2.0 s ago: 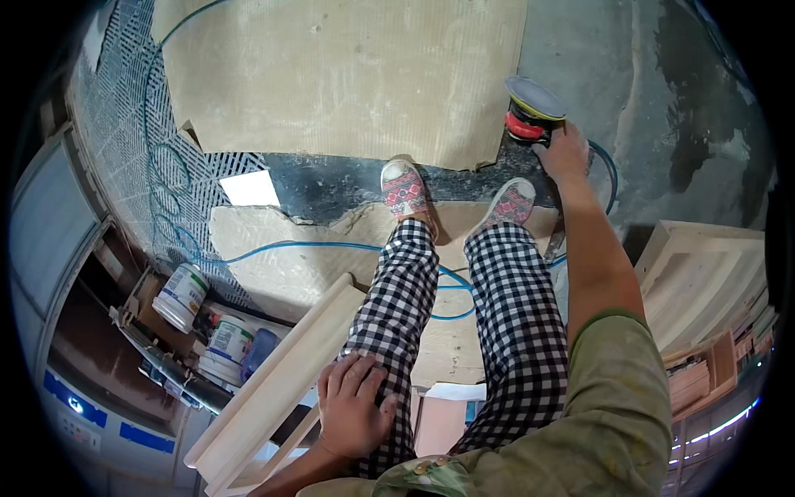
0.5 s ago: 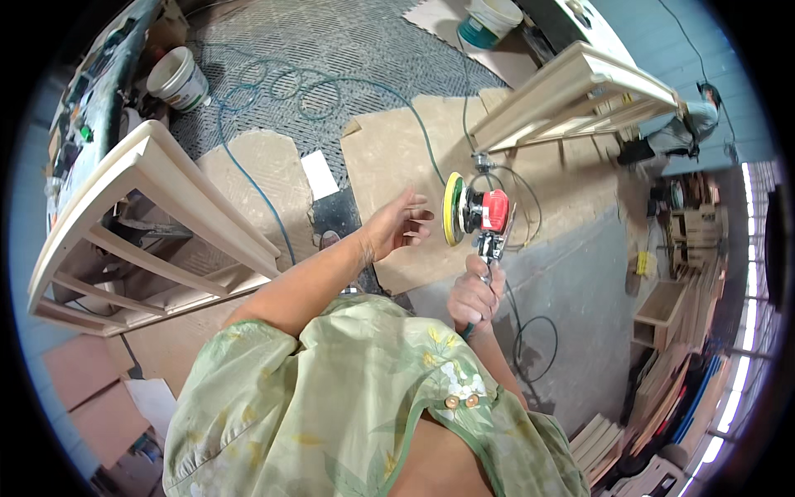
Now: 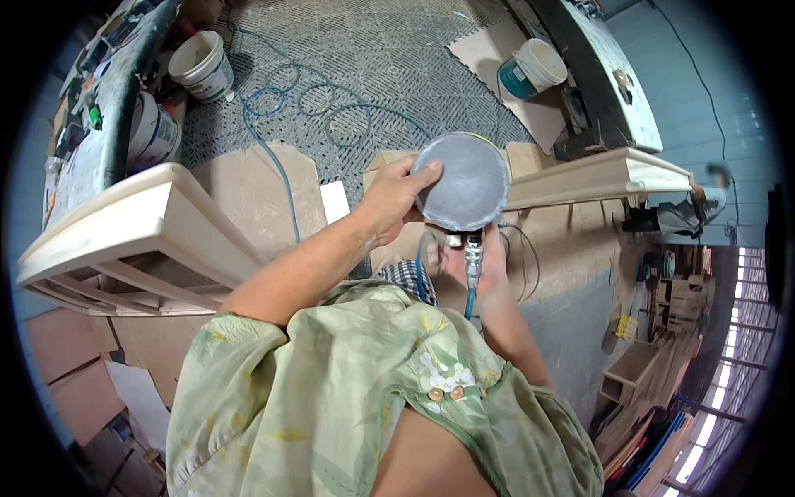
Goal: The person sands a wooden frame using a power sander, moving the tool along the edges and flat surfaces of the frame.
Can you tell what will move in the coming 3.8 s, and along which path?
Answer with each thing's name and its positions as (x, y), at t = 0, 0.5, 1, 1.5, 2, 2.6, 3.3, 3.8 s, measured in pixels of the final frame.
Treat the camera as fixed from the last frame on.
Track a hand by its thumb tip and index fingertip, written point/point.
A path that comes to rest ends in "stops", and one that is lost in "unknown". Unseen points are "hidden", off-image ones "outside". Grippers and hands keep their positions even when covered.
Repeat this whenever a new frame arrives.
red and yellow air sander: (465, 231) (419, 102) outside (293, 12) (266, 2) (184, 25) (150, 35) (125, 34)
worn gray sanding disc: (461, 181) (385, 69) (306, 11) outside (191, 37) hidden hidden hidden
white sanding disc: hidden hidden hidden hidden hidden hidden (58, 131) (101, 51)
left hand: (438, 162)/(443, 167) (370, 69)/(372, 92) (291, 21)/(294, 40) outside/(212, 4) (187, 43)/(188, 53) (75, 144)/(72, 144) (53, 139)/(50, 137) (94, 52)/(93, 65)
right hand: (487, 210)/(444, 211) (405, 59)/(383, 70) outside/(293, 1) (279, 7)/(283, 13) outside (184, 12)/(185, 22) (146, 25)/(147, 33) (108, 42)/(103, 55)

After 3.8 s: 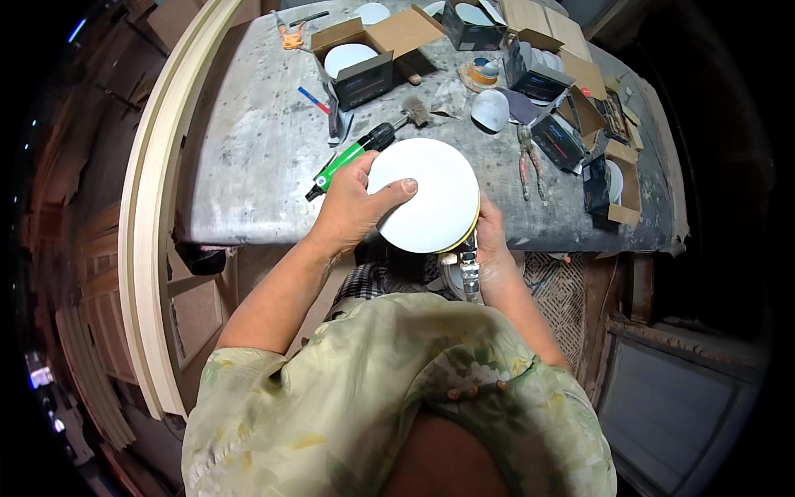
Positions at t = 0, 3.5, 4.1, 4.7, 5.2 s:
red and yellow air sander: (462, 244) (146, 243) (137, 251) (141, 254) (143, 331)
white sanding disc: (424, 195) (151, 266) (142, 276) (147, 276) hidden
right hand: (474, 179)/(443, 171) (147, 251)/(138, 217) (146, 263)/(135, 233) (147, 258)/(130, 229) (151, 331)/(130, 327)

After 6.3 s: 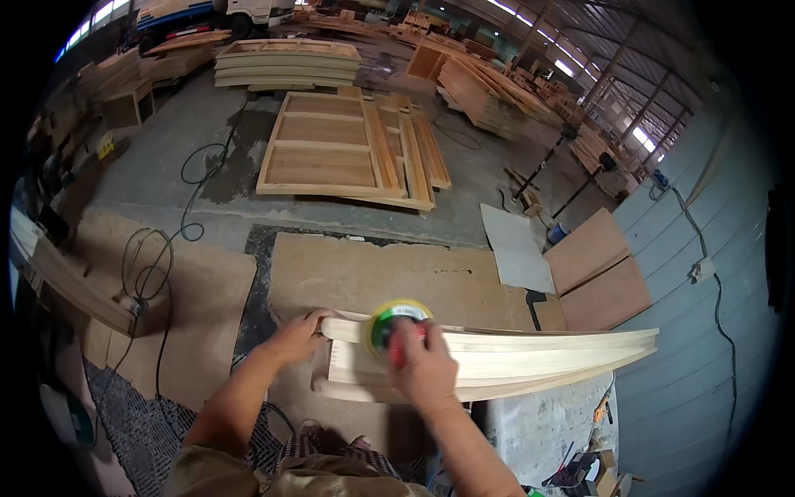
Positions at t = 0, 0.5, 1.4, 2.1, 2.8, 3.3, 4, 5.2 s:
red and yellow air sander: (400, 335) (429, 335) (405, 323) (313, 325) (317, 332) (303, 328) (347, 321) (335, 405)
pale wooden frame: (484, 360) (487, 358) (448, 368) (455, 358) (461, 364) (453, 362) (456, 369) (444, 370)
left hand: (323, 338)/(324, 312) (307, 335)/(312, 310) (405, 367)/(403, 306) (312, 323)/(307, 300) (323, 347)/(301, 319) (305, 337)/(287, 315) (348, 334)/(349, 293) (328, 419)/(331, 378)
right hand: (401, 350)/(407, 321) (428, 353)/(442, 319) (434, 311)/(427, 303) (435, 316)/(437, 330) (429, 314)/(434, 327) (423, 319)/(429, 331) (426, 325)/(431, 335) (433, 325)/(436, 334)

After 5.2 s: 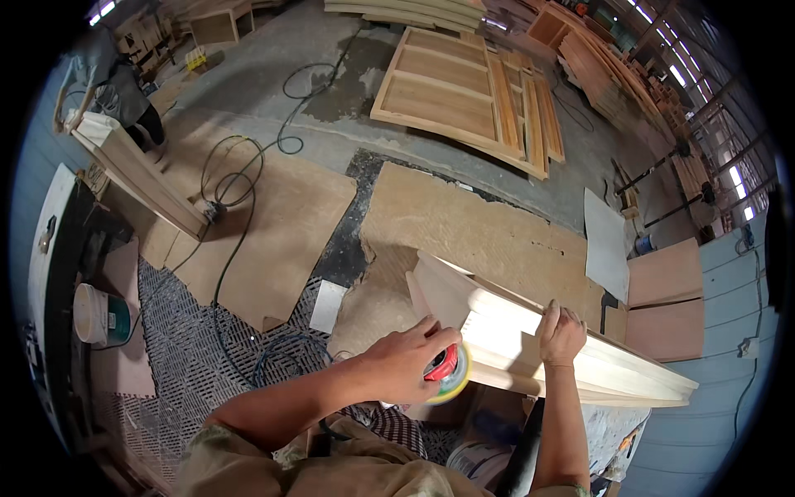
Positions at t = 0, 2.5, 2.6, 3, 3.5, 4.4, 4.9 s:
red and yellow air sander: (445, 368) (449, 389) (448, 385) (418, 360) (411, 353) (402, 324) (409, 311)
pale wooden frame: (547, 354) (540, 356) (543, 357) (537, 357) (523, 348) (498, 329) (503, 340)
left hand: (432, 381)/(449, 338) (451, 419)/(465, 392) (449, 417)/(462, 391) (412, 372)/(404, 337) (412, 364)/(421, 334) (400, 323)/(395, 313) (416, 314)/(418, 301)
right hand: (553, 306)/(549, 315) (548, 309)/(544, 318) (549, 309)/(545, 319) (555, 314)/(551, 319) (562, 325)/(553, 335) (565, 366)/(577, 338) (580, 361)/(570, 367)

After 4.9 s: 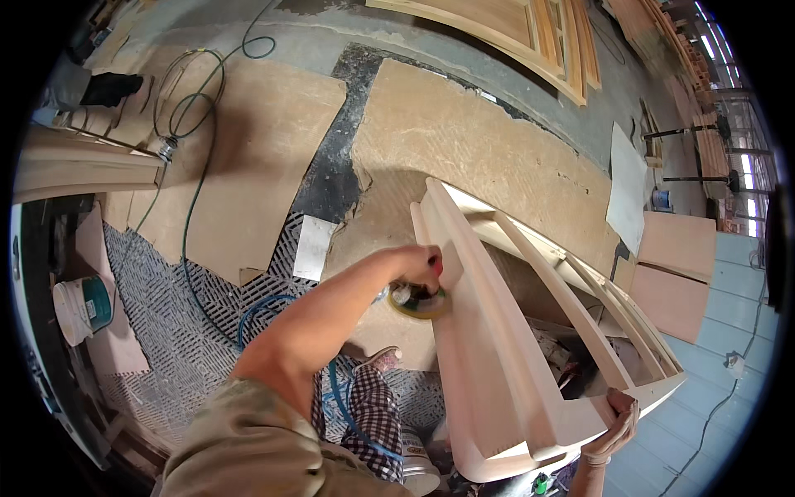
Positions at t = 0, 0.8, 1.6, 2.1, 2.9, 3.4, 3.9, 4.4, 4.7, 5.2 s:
red and yellow air sander: (422, 286) (415, 352) (493, 467) (496, 453) (478, 457) (530, 435) (560, 435) (576, 438) (549, 441) (558, 440)
pale wooden frame: (540, 342) (534, 351) (596, 459) (597, 448) (611, 434) (611, 425) (624, 421) (621, 415) (624, 413) (634, 407)
left hand: (433, 295)/(434, 268) (413, 363)/(406, 325) (503, 480)/(503, 456) (543, 413)/(562, 379) (532, 380)/(540, 349) (547, 380)/(537, 347) (543, 390)/(542, 351) (581, 391)/(576, 354) (585, 392)/(578, 356) (584, 398)/(572, 367)
right hand: (624, 411)/(609, 404) (616, 411)/(614, 395) outside/(533, 470) (485, 464)/(531, 437) (440, 469)/(483, 468) (517, 448)/(551, 428) (542, 445)/(576, 433) (567, 440)/(585, 440) (541, 449)/(568, 429) (559, 446)/(568, 420)

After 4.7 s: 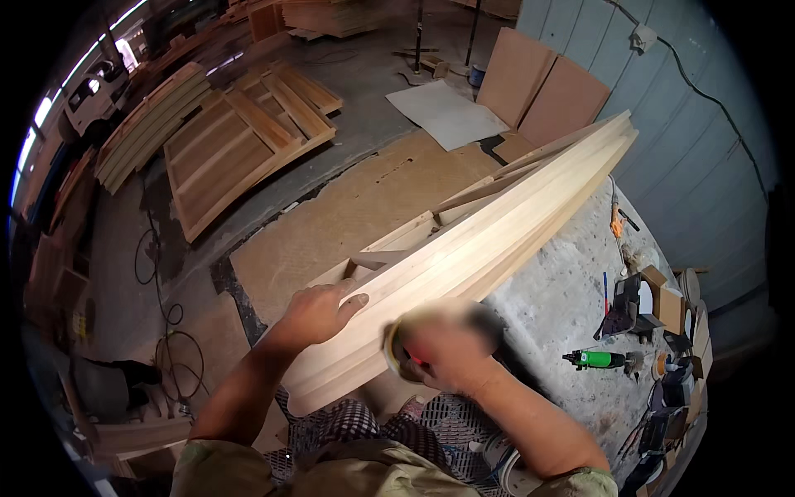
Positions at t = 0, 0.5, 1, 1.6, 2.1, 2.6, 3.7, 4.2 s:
red and yellow air sander: (410, 350) (434, 339) (586, 221) (535, 258) (549, 247) (580, 213) (498, 281) (531, 255)
pale wooden frame: (460, 255) (439, 246) (470, 211) (456, 235) (492, 212) (528, 207) (526, 205) (552, 188)
left hand: (363, 299)/(352, 287) (379, 301)/(363, 295) (361, 332)/(343, 317) (373, 316)/(353, 306) (363, 329)/(362, 315) (335, 324)/(328, 316) (473, 216)/(456, 205) (503, 194)/(491, 183)
right hand: (418, 361)/(413, 326) (431, 344)/(432, 318) (576, 223)/(578, 210) (524, 272)/(531, 251) (546, 249)/(548, 234) (576, 214)/(589, 201) (487, 299)/(513, 278) (528, 270)/(535, 255)

